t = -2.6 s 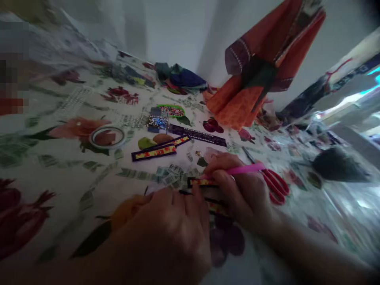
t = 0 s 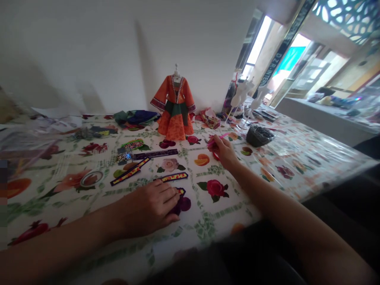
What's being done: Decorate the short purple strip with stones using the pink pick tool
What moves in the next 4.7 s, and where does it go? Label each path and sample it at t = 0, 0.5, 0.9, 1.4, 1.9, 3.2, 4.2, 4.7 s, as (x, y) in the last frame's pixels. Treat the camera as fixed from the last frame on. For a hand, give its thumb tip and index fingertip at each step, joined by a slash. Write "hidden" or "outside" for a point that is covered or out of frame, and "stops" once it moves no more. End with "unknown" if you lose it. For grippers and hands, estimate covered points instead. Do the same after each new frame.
pink pick tool: (218, 140) (211, 145) (213, 146) (216, 146) (217, 147) (217, 144) (195, 158) (192, 163)
short purple strip with yellow floral band: (173, 177) (173, 177) (173, 177) (173, 177) hidden (187, 175) (196, 177) (199, 180)
left hand: (178, 214)/(180, 199) (177, 213)/(179, 198) (164, 188)/(169, 183) (143, 150)/(151, 155) unknown
right hand: (212, 132)/(209, 142) (209, 138)/(204, 149) (210, 140)/(206, 149) (213, 140)/(209, 149) (214, 140)/(211, 149) (216, 138)/(210, 148) (188, 159)/(183, 163) (186, 165)/(180, 166)

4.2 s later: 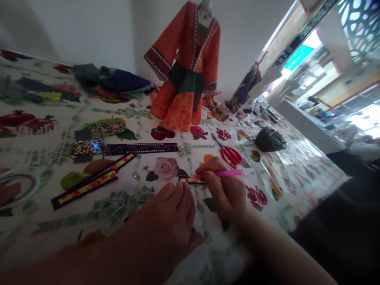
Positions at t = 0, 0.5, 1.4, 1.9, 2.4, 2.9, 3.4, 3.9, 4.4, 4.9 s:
pink pick tool: (220, 174) (209, 178) (204, 177) (204, 175) (203, 176) (202, 175) (202, 175) (202, 175) (204, 175) (204, 171)
left hand: (204, 229)/(194, 198) (199, 222)/(193, 199) (196, 214)/(190, 192) (196, 213)/(192, 193) (197, 214)/(190, 192) (198, 214)/(193, 191) (198, 215)/(192, 191) (198, 213)/(192, 190) (198, 217)/(191, 193) (195, 214)/(189, 192)
right hand: (205, 173)/(197, 178) (197, 179)/(188, 180) (192, 177)/(187, 181) (193, 176)/(187, 178) (193, 175)/(187, 177) (192, 176)/(186, 178) (192, 176)/(186, 177) (192, 176)/(185, 178) (193, 176)/(187, 177) (195, 172)/(188, 174)

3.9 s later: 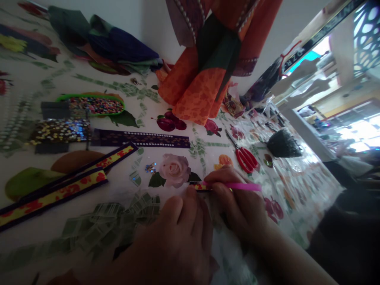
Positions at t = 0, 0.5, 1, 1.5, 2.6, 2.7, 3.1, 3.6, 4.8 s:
pink pick tool: (230, 186) (233, 186) (231, 179) (260, 170) (201, 156) (185, 156) (178, 152) (175, 151) (204, 144)
left hand: (219, 236)/(206, 200) (219, 241)/(205, 203) (216, 238)/(204, 202) (225, 256)/(209, 209) (217, 258)/(202, 216) (218, 257)/(203, 217) (223, 261)/(206, 218) (222, 257)/(204, 218) (221, 254)/(204, 214)
right hand: (214, 185)/(205, 186) (216, 185)/(208, 186) (218, 179)/(208, 181) (245, 168)/(228, 176) (179, 160)/(174, 172) (163, 159)/(162, 173) (159, 155)/(158, 169) (152, 155)/(156, 169) (206, 124)/(192, 148)

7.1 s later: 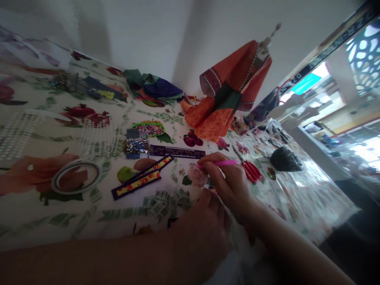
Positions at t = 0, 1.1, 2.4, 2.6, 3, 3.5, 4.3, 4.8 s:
pink pick tool: (218, 164) (229, 165) (209, 181) (215, 175) (215, 184) (210, 187) (220, 162) (219, 162)
left hand: (231, 241)/(222, 211) (232, 236)/(221, 206) (227, 235)/(222, 211) stops
right hand: (206, 163)/(199, 167) (229, 152)/(231, 166) (203, 182)/(194, 184) (207, 176)/(197, 174) (206, 184)/(196, 187) (199, 187)/(185, 189) (213, 164)/(208, 166) (211, 165)/(204, 163)

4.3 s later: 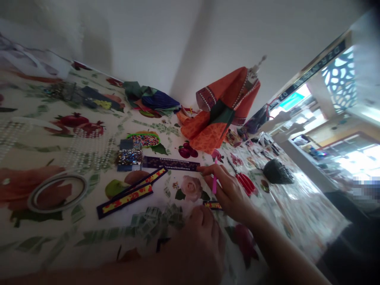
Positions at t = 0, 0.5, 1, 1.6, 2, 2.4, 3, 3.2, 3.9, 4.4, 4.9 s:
pink pick tool: (215, 176) (214, 176) (214, 175) (213, 175) (216, 174) (209, 184) (211, 186) (202, 187) (215, 173) (209, 168) (198, 155)
left hand: (222, 252)/(215, 225) (222, 248)/(216, 224) (222, 252)/(216, 224) (223, 253)/(216, 224) (223, 247)/(216, 225) (220, 248)/(216, 227) (220, 251)/(216, 229) (221, 253)/(218, 228) (222, 253)/(216, 229) (222, 259)/(215, 227) (222, 262)/(216, 229)
right hand: (208, 177)/(203, 179) (206, 178)/(198, 177) (206, 177)/(199, 175) (206, 177)/(198, 174) (208, 175)/(199, 172) (203, 183)/(193, 180) (202, 186)/(191, 182) (194, 188)/(182, 185) (205, 171)/(192, 169) (195, 167)/(189, 174) (185, 155)/(184, 166)

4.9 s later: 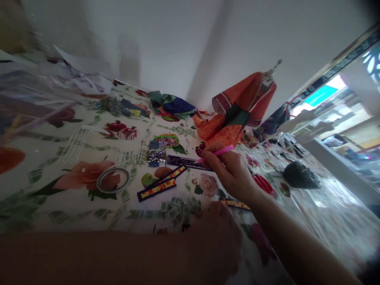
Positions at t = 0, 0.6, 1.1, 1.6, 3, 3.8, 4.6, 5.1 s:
pink pick tool: (216, 154) (186, 160) (250, 162) (253, 195) (254, 187) (222, 173) (219, 174) (224, 173)
left hand: (239, 254)/(232, 224) (239, 260)/(229, 238) (234, 251)/(231, 222) (235, 245)/(232, 216) (236, 248)/(234, 217) (239, 248)/(232, 228) stops
right hand: (204, 153)/(203, 163) (173, 162)/(172, 173) (237, 162)/(233, 173) (242, 193)/(240, 199) (240, 185)/(234, 189) (211, 174)/(208, 179) (209, 174)/(206, 178) (213, 172)/(209, 177)

